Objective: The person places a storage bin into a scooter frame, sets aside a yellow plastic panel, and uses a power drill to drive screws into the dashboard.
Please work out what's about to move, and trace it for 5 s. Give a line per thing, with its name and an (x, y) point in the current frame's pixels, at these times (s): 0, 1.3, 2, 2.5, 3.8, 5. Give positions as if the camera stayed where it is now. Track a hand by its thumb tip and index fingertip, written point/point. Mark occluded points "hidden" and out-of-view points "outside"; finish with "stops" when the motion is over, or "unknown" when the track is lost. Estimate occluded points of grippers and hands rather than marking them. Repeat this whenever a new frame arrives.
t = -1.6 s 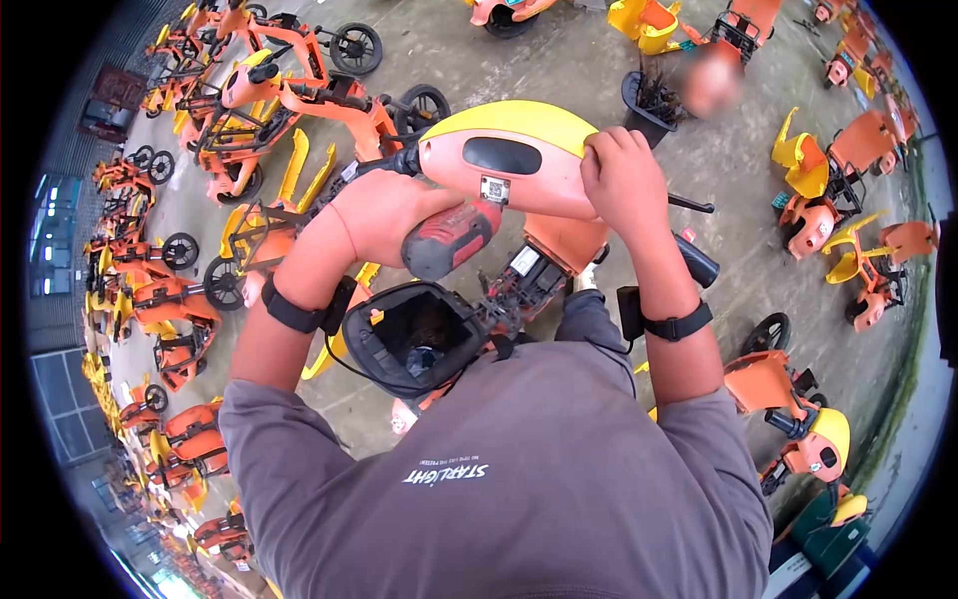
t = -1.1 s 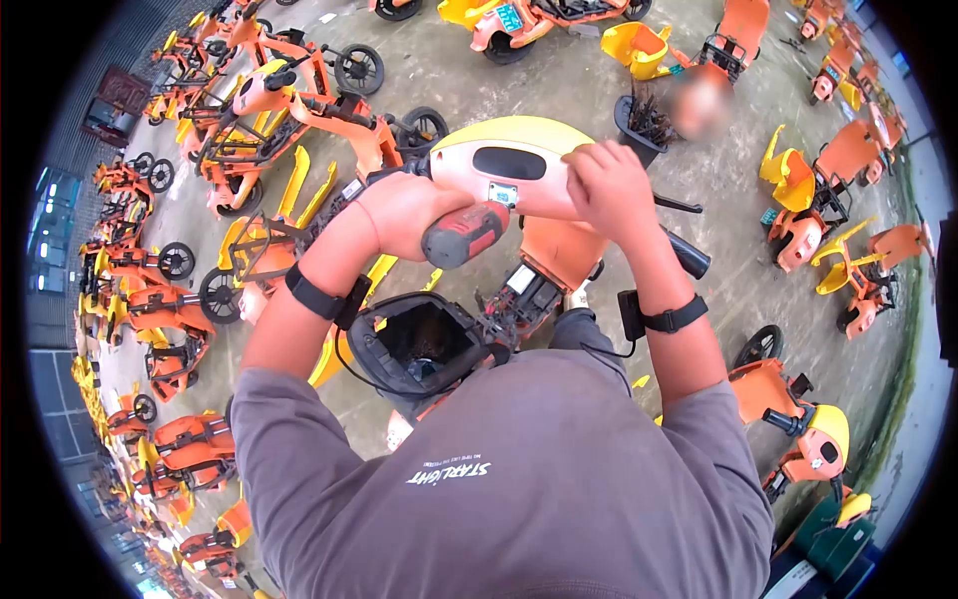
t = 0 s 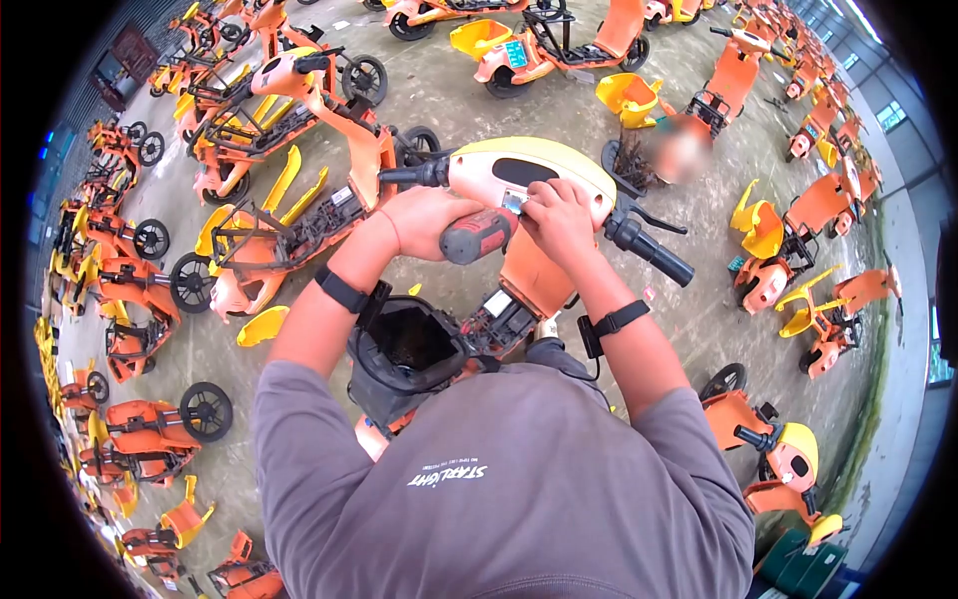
red and black power drill: (479, 234) (404, 290) (397, 314) (379, 319) (386, 515) (512, 544)
left hand: (460, 242)/(484, 211) (413, 317)/(411, 285) (409, 339)/(401, 301) (397, 341)/(394, 316) (412, 522)/(394, 508) (532, 538)/(525, 541)
right hand: (533, 215)/(535, 208) (524, 220)/(532, 208) (525, 214)/(529, 204) (522, 218)/(522, 206) (419, 362)/(418, 363) (419, 402)/(417, 402)

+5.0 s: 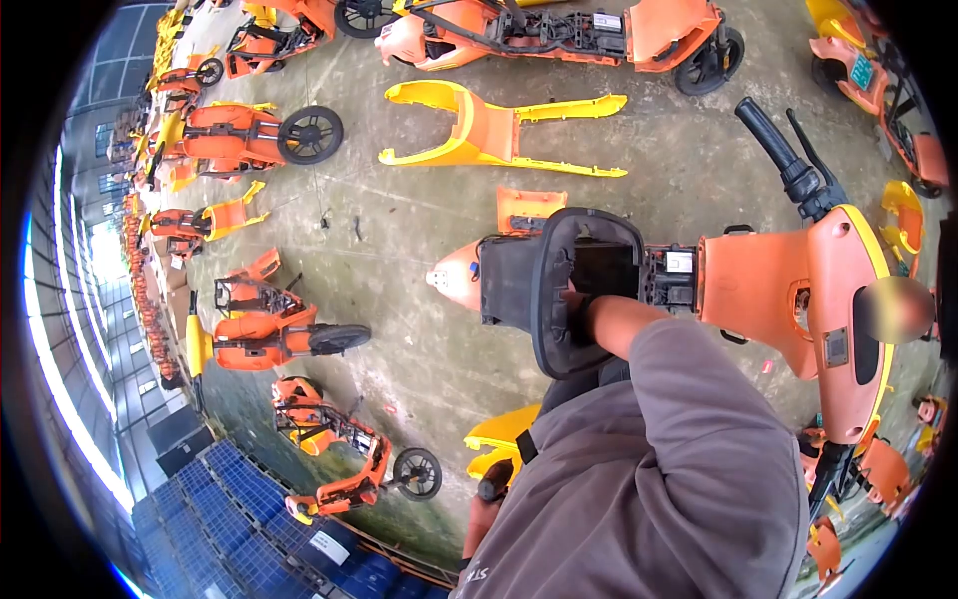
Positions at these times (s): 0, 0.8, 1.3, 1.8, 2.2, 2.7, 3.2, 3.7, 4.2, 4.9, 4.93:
red and black power drill: (494, 481) (503, 482) (509, 484) (515, 482) (507, 476) (440, 440) (393, 344) (602, 529) (635, 532) (679, 522) (682, 526)
small dark screws: hidden hidden hidden hidden (571, 275) (646, 297) (715, 348) (784, 478) (804, 486) hidden hidden
left hand: (512, 493)/(505, 485) (505, 489)/(497, 481) (516, 491)/(511, 480) (517, 492)/(517, 482) (514, 487)/(509, 477) (457, 443)/(457, 437) (427, 383)/(431, 342) (578, 553)/(634, 534) (613, 557)/(667, 537) (655, 530)/(727, 510) (654, 538)/(730, 511)
right hand: (537, 292)/(535, 288) (530, 289)/(525, 287) (534, 301)/(534, 297) (540, 288)/(540, 287) (575, 272)/(570, 272) (650, 282)/(630, 276) (731, 316)/(721, 328) (799, 495)/(799, 467) (821, 499)/(822, 467) (823, 450)/(812, 444) (823, 452)/(811, 447)

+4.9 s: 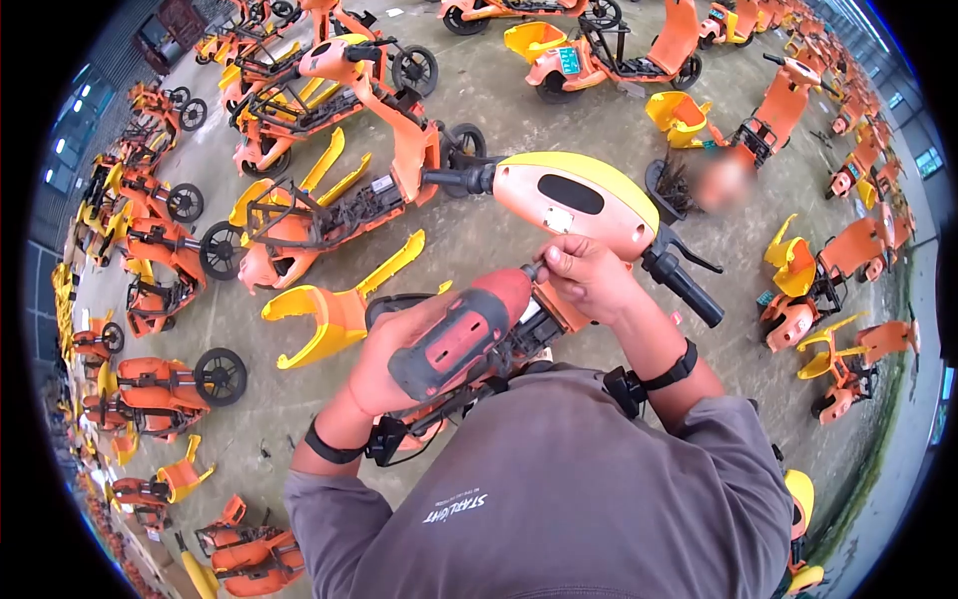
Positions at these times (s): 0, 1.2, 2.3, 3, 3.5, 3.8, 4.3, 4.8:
red and black power drill: (460, 334) (493, 311) (495, 274) (493, 250) (495, 247) (497, 238) (502, 218) (503, 212)
left hand: (469, 364)/(468, 300) (512, 334)/(492, 271) (516, 295)/(509, 272) (514, 270)/(505, 243) (519, 266)/(512, 246) (522, 256)/(514, 239) (524, 238)/(518, 220) (527, 235)/(522, 223)
right hand: (551, 247)/(541, 255) (566, 239)/(549, 249) (560, 236)/(541, 239) (576, 261)/(567, 216) (574, 268)/(566, 219) stops

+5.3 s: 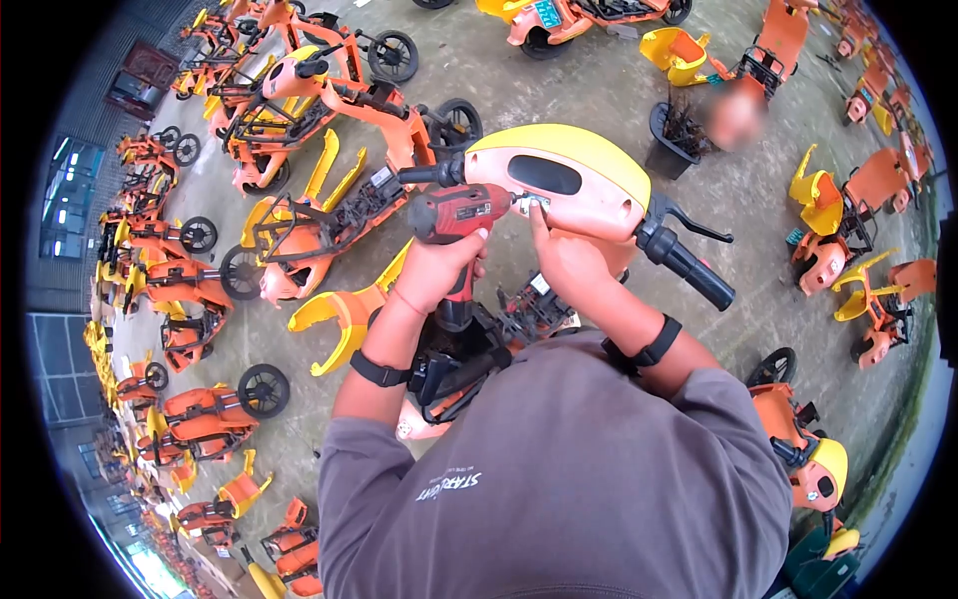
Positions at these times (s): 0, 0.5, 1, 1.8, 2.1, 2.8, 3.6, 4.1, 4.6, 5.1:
red and black power drill: (458, 217) (456, 219) (460, 219) (464, 220) (463, 213) (424, 298) (425, 332) (432, 330) (436, 322) (448, 310)
small dark screws: hidden hidden hidden hidden hidden (585, 297) (529, 262) (533, 265) (539, 264) (547, 262)
left hand: (488, 231)/(485, 224) (489, 232)/(488, 229) (492, 231)/(492, 229) (494, 231)/(493, 226) (495, 225)/(491, 219) (443, 315)/(450, 294) (449, 356)/(457, 323) (458, 354)/(461, 325) (460, 347)/(462, 324) (471, 340)/(472, 315)
right hand: (554, 249)/(543, 201) (560, 247)/(549, 200) (564, 253)/(551, 206) (560, 251)/(547, 205) (556, 255)/(548, 203) (580, 275)/(568, 271) (539, 260)/(525, 253) (541, 267)/(530, 251) (551, 268)/(537, 260) (550, 265)/(542, 263)

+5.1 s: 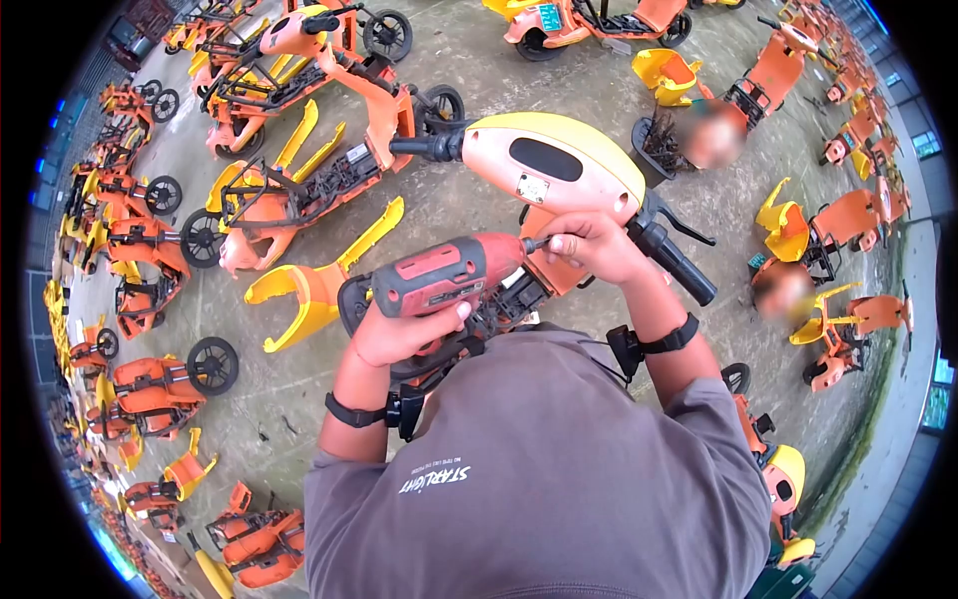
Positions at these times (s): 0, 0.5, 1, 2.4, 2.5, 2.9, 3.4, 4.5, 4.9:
red and black power drill: (446, 276) (462, 255) (470, 243) (477, 204) (480, 207) (479, 212) (483, 214) (480, 220) (454, 261)
left hand: (468, 309)/(471, 284) (484, 278)/(483, 259) (494, 265)/(489, 248) (503, 232)/(500, 216) (506, 234)/(502, 219) (505, 237)/(500, 217) (511, 237)/(506, 227) (507, 244)/(503, 226) (475, 294)/(482, 266)
right hand: (549, 244)/(540, 242) (543, 213)/(523, 211) (542, 207)/(526, 200) (695, 214)/(677, 210) (696, 213)/(678, 209) (695, 213)/(677, 210) (703, 223)/(691, 205) (641, 215)/(628, 203) (556, 230)/(548, 222)

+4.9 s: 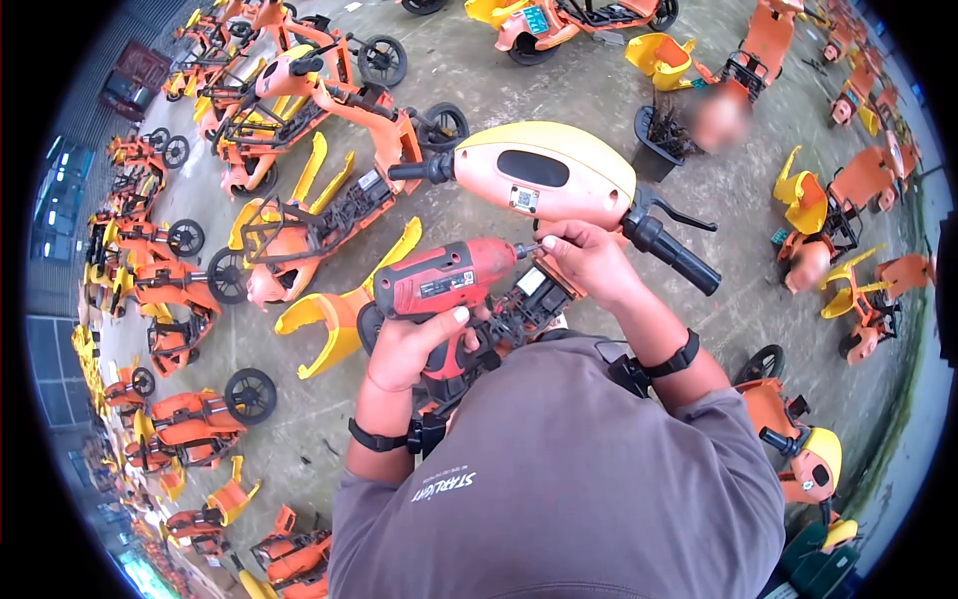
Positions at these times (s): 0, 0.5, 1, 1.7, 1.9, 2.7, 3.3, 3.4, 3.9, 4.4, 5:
red and black power drill: (445, 282) (439, 286) (453, 286) (443, 269) (443, 265) (454, 277) (461, 262) (464, 254) (470, 239) (474, 226) (475, 221)
left hand: (466, 310)/(473, 283) (462, 313)/(469, 287) (478, 310)/(481, 285) (465, 291)/(473, 270) (455, 283)/(471, 264) (484, 301)/(483, 283) (488, 283)/(487, 264) (490, 275)/(489, 256) (496, 259)/(494, 243) (498, 248)/(495, 228) (505, 241)/(500, 228)
right hand: (548, 237)/(540, 231) (547, 237)/(536, 236) (548, 231)/(542, 246) (541, 222)/(530, 222) (545, 224)/(534, 223) (548, 217)/(534, 224) (540, 208)/(519, 210) (537, 219)/(517, 226) (600, 230)/(578, 236) (682, 202)/(666, 202) (678, 196)/(662, 199)

